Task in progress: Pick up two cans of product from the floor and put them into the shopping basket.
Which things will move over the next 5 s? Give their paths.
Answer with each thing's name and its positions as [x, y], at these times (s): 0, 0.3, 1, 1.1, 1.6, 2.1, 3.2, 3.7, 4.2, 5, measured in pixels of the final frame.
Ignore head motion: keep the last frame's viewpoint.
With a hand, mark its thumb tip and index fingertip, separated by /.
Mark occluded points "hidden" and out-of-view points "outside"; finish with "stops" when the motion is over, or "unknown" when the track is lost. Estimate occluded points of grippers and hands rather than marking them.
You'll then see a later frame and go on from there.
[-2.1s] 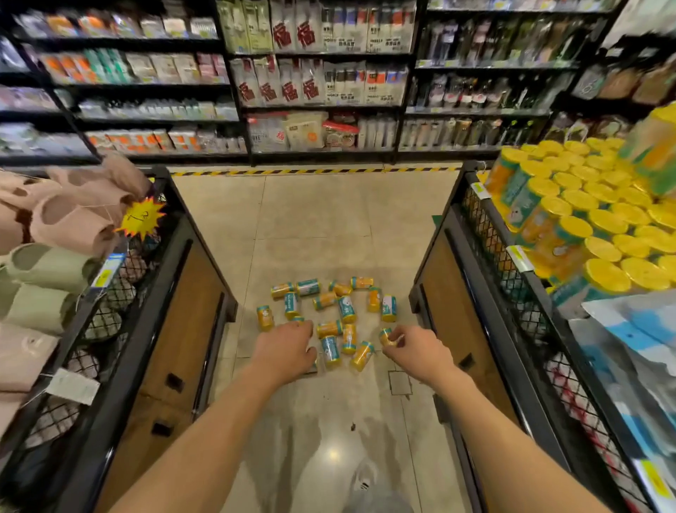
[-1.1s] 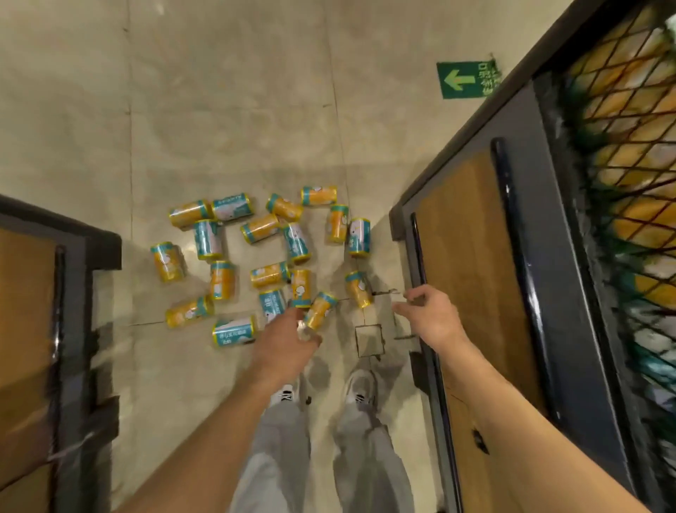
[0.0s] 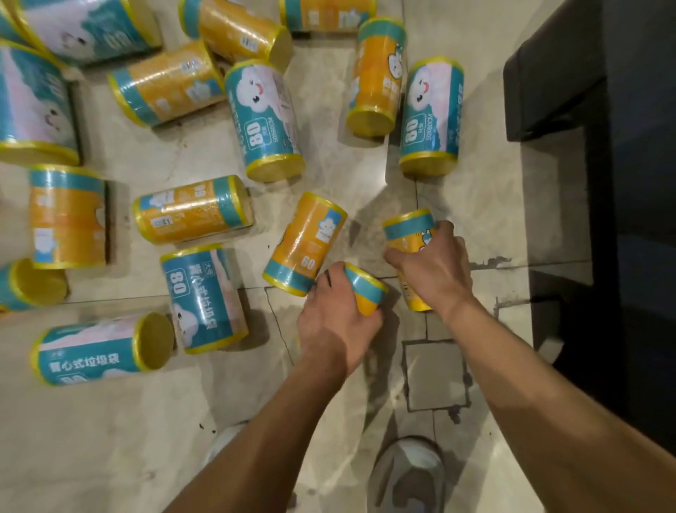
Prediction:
orange can with teal band: [357, 294] [334, 340] hidden hidden hidden hidden hidden hidden hidden hidden
orange can with teal band: [415, 259] [443, 290] hidden hidden hidden hidden hidden hidden hidden hidden
left hand: [380, 305]/[346, 268] [385, 309]/[329, 274] unknown
right hand: [386, 251]/[426, 232] [398, 270]/[446, 249] unknown

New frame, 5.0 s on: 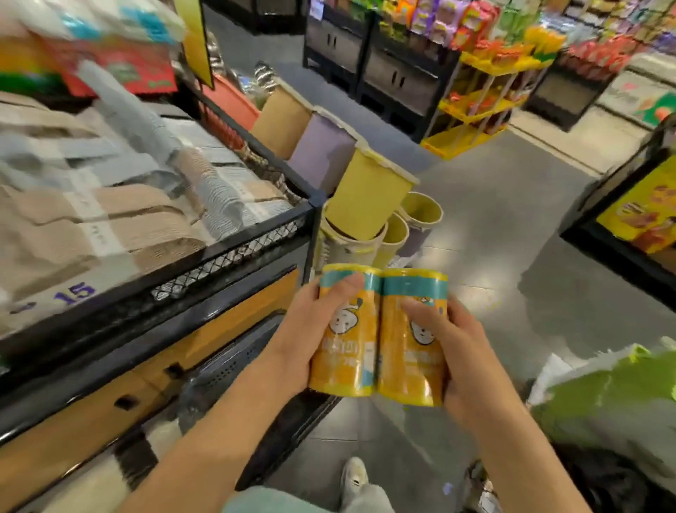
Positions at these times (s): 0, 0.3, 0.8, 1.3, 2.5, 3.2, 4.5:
orange can with teal band: [346, 330] [321, 322] [251, 358] [235, 383] [245, 442] [238, 444] [233, 411]
orange can with teal band: [412, 336] [397, 284] [329, 290] [288, 337] [283, 402] [276, 410] [251, 398]
left hand: [364, 280]/[368, 284] [329, 273]/[314, 283] [240, 317]/[236, 329] [227, 358]/[222, 364] [262, 436]/[250, 418] [251, 442]/[246, 422] [222, 418]/[204, 411]
right hand: [406, 307]/[403, 291] [382, 263]/[372, 256] [315, 278]/[302, 273] [272, 335]/[270, 327] [284, 414]/[271, 400] [286, 420]/[268, 408] [243, 388]/[233, 382]

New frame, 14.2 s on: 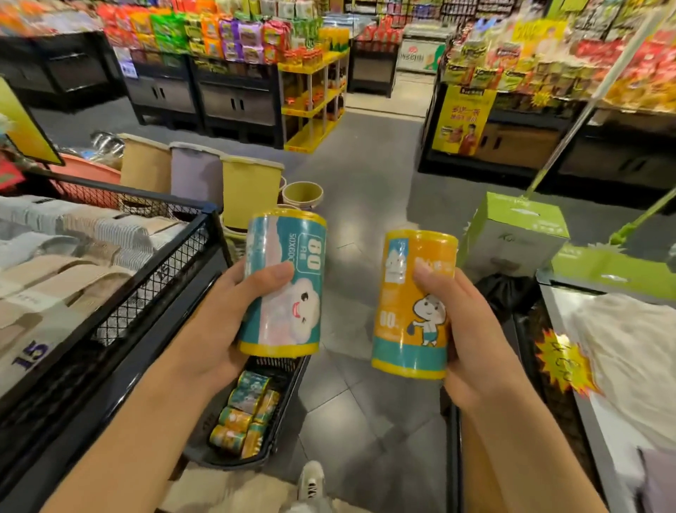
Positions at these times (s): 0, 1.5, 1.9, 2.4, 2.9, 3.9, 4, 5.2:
teal can with cloud picture: [283, 282] [205, 307] [208, 376] [224, 419] [222, 432] [212, 393] [212, 393] hidden
orange can with teal band: [415, 304] [236, 257] [254, 347] [265, 419] [265, 446] [252, 394] [252, 394] hidden
left hand: [296, 276]/[305, 254] [205, 300]/[190, 327] [210, 369]/[201, 390] [226, 410]/[219, 429] [226, 423]/[216, 444] [234, 390]/[223, 398] [232, 384]/[221, 394] outside
right hand: [417, 276]/[401, 263] [245, 274]/[226, 264] [264, 354]/[242, 350] [272, 421]/[252, 423] [269, 443]/[253, 448] [237, 379]/[231, 382] [232, 370]/[226, 373] outside

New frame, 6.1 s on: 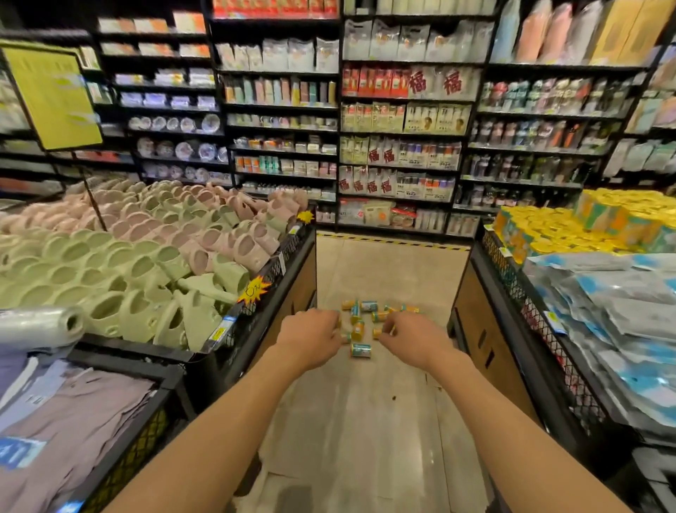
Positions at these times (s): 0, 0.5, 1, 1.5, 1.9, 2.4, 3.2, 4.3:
teal can with cloud picture: [361, 350] [361, 350] [361, 350] [361, 350] [361, 350] [361, 350] [363, 350] [367, 312]
orange can with teal band: [378, 333] [378, 333] [378, 333] [378, 333] [378, 333] [378, 333] [381, 333] [386, 312]
left hand: [338, 330]/[331, 329] [375, 262]/[370, 263] [388, 249]/[383, 250] [396, 238]/[391, 239] [384, 231]/[380, 231] [375, 251]/[370, 251] [366, 355]/[365, 343] [375, 310]/[368, 307]
right hand: [381, 332]/[385, 335] [414, 269]/[416, 274] [428, 247]/[430, 250] [428, 236]/[429, 239] [409, 231]/[410, 233] [392, 252]/[392, 252] [380, 336]/[379, 328] [378, 309]/[382, 304]

